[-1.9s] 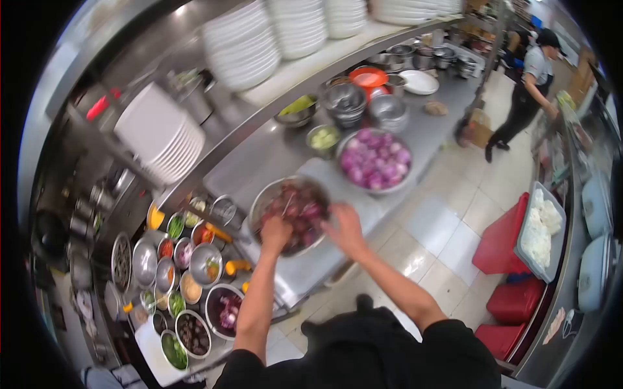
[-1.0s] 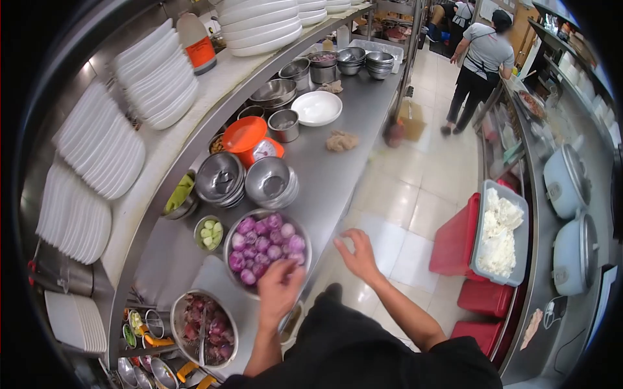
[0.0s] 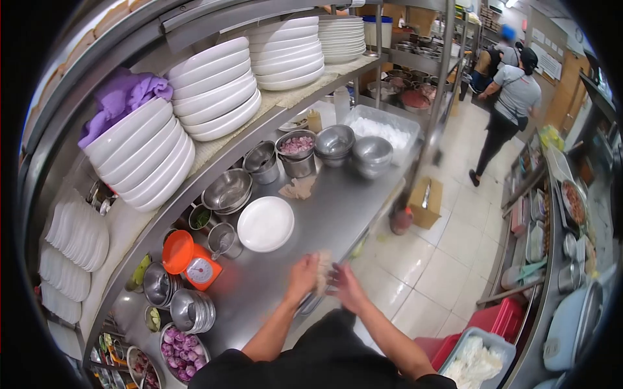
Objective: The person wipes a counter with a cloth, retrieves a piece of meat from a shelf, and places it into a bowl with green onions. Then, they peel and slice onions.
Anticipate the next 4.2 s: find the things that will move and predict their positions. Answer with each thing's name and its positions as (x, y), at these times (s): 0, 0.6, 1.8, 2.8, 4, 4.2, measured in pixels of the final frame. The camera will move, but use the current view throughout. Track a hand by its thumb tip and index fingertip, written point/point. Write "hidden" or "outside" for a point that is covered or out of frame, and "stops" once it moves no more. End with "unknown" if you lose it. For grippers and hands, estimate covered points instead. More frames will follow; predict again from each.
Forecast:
beige cloth: (322, 272) (360, 217) (365, 209) (354, 220) (283, 247) (253, 256)
beige cloth: (298, 188) (303, 183) (355, 191) hidden hidden hidden
left hand: (314, 256)/(320, 262) (312, 185)/(301, 182) (365, 183)/(363, 184) (359, 195)/(354, 193) (267, 239)/(270, 246) (247, 254)/(253, 257)
right hand: (344, 264)/(330, 268) (362, 185)/(356, 196) (366, 178)/(361, 188) (335, 180)/(342, 205) (267, 223)/(265, 243) (252, 246)/(250, 259)

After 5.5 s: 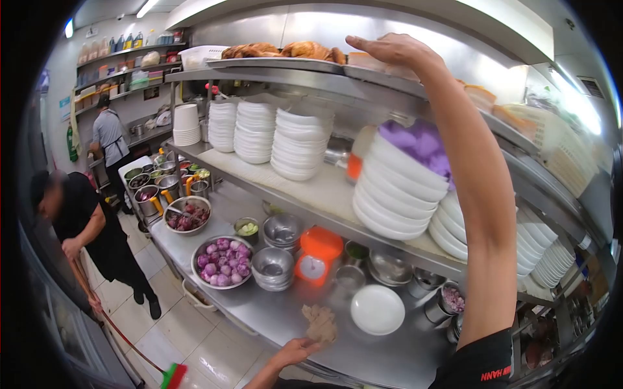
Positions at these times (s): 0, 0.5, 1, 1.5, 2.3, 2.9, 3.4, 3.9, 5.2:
block of roast pork belly: hidden hidden (482, 99) (475, 96) (485, 99) (482, 84) (486, 77) (478, 85) (168, 243)
left hand: (319, 346)/(316, 345) (257, 336)/(261, 342) (234, 324)/(238, 330) (255, 328)/(256, 334) (264, 326)/(268, 330) (263, 323)/(264, 329) (264, 329)/(264, 333) (261, 330)/(260, 335) (172, 223)/(175, 230)
right hand: (349, 46)/(378, 47) (334, 68)/(362, 59) (469, 98)/(473, 84) (449, 89)/(453, 90) (458, 94)/(463, 83) (490, 106)/(485, 61) (491, 100)/(496, 56) (474, 116)/(494, 60) (167, 250)/(174, 238)

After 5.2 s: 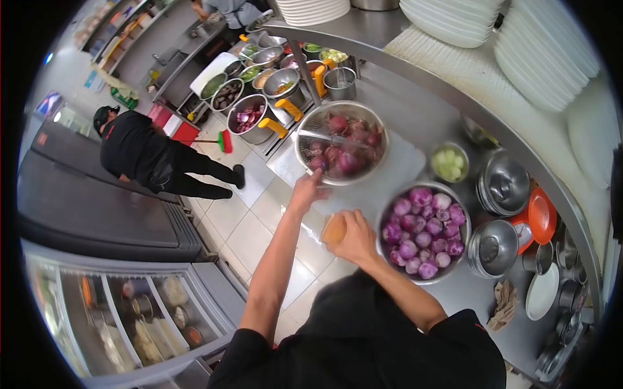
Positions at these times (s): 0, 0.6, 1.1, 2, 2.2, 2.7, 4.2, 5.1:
block of roast pork belly: (334, 230) (329, 199) (328, 197) (328, 193) (330, 194) stops
long yellow-handled knife: (275, 128) (275, 128) (275, 128) (252, 118) (219, 116) (253, 179) (295, 209) (315, 202)
steel colander of unpeeled red onions: (341, 143) (349, 129) (354, 132) stops
left hand: (320, 170)/(323, 174) (315, 136)/(319, 142) (300, 149)/(305, 155) (241, 109)/(243, 105) (186, 107)/(190, 104) (218, 198)/(216, 201) (256, 208)/(244, 215) (277, 203)/(269, 210)
right hand: (333, 240)/(341, 214) (318, 214)/(354, 194) (320, 202)/(344, 200) (326, 218)/(343, 215) (328, 216)/(343, 209) (334, 205)/(346, 199) (331, 202)/(344, 194) (330, 202)/(344, 193)

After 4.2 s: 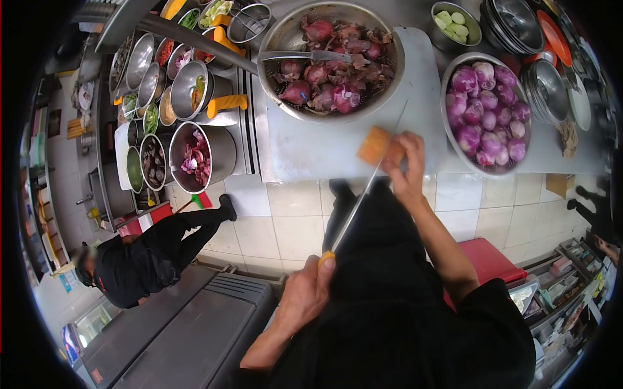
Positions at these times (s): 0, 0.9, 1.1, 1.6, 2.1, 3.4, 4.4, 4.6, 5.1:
small cut piece of pork belly: hidden hidden hidden hidden hidden (412, 144) (401, 164) (395, 170) (398, 172)
long yellow-handled knife: (357, 204) (371, 176) (378, 162) (377, 163) (372, 169) (359, 177) (363, 185) (359, 188) (357, 195)
left hand: (331, 258)/(321, 272) (346, 227)/(337, 238) (358, 205)/(348, 221) (355, 206)/(346, 224) (357, 198)/(348, 213) (348, 198)/(342, 201) (353, 203)/(343, 210) (353, 204)/(340, 208) (350, 214)/(338, 215)
right hand: (388, 161)/(395, 139) (389, 162)/(396, 140) (390, 162)/(396, 140) (388, 161)/(396, 139) (387, 160)/(396, 137) (400, 149)/(421, 132) (403, 164)/(406, 130) (403, 168)/(391, 137) (397, 155)/(411, 116)

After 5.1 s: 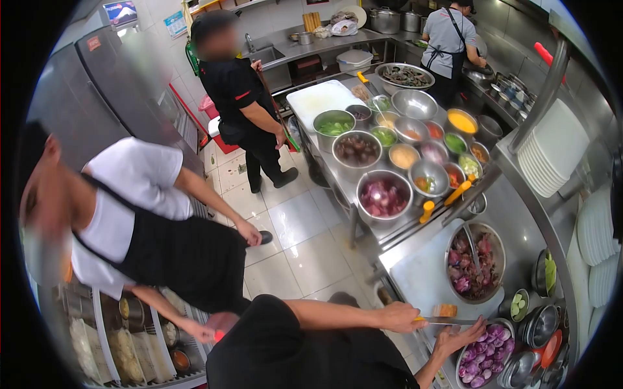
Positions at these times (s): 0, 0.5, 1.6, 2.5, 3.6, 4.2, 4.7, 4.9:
long yellow-handled knife: (444, 320) (446, 313) (435, 284) (433, 277) stops
left hand: (426, 324)/(407, 319) (421, 317)/(409, 309) (429, 287)/(418, 276) (298, 297)/(294, 301) (292, 319)/(294, 331) (281, 315)/(278, 320) (344, 301)/(339, 294) (402, 303)/(403, 291)
right hand: (456, 325)/(482, 316) (462, 326)/(482, 328) (445, 344)/(459, 344) (332, 295)/(337, 284) (286, 282)/(286, 275) (291, 291)/(291, 277) (384, 336)/(398, 326) (424, 349)/(441, 342)

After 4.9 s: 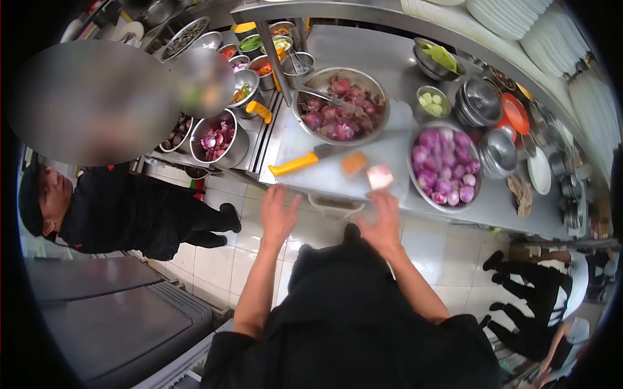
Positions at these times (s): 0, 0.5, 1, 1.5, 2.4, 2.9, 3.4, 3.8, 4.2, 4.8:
block of roast pork belly: (354, 163) (353, 168) (352, 167) (487, 160) hidden hidden hidden hidden hidden hidden
small cut piece of pork belly: (380, 176) (380, 176) (380, 176) (380, 176) (380, 176) (380, 176) (380, 176) (380, 176) (375, 175) (370, 161)
long yellow-handled knife: (322, 153) (322, 155) (314, 161) (345, 146) (339, 146) (337, 146) (317, 161) (298, 176) (292, 188) (318, 191)
left hand: (297, 198)/(288, 188) (302, 171)/(302, 162) (313, 168)/(308, 155) (313, 168)/(309, 150) unknown
right hand: (362, 215)/(370, 195) (357, 174)/(349, 162) (361, 177)/(358, 161) (498, 160)/(496, 159) unknown

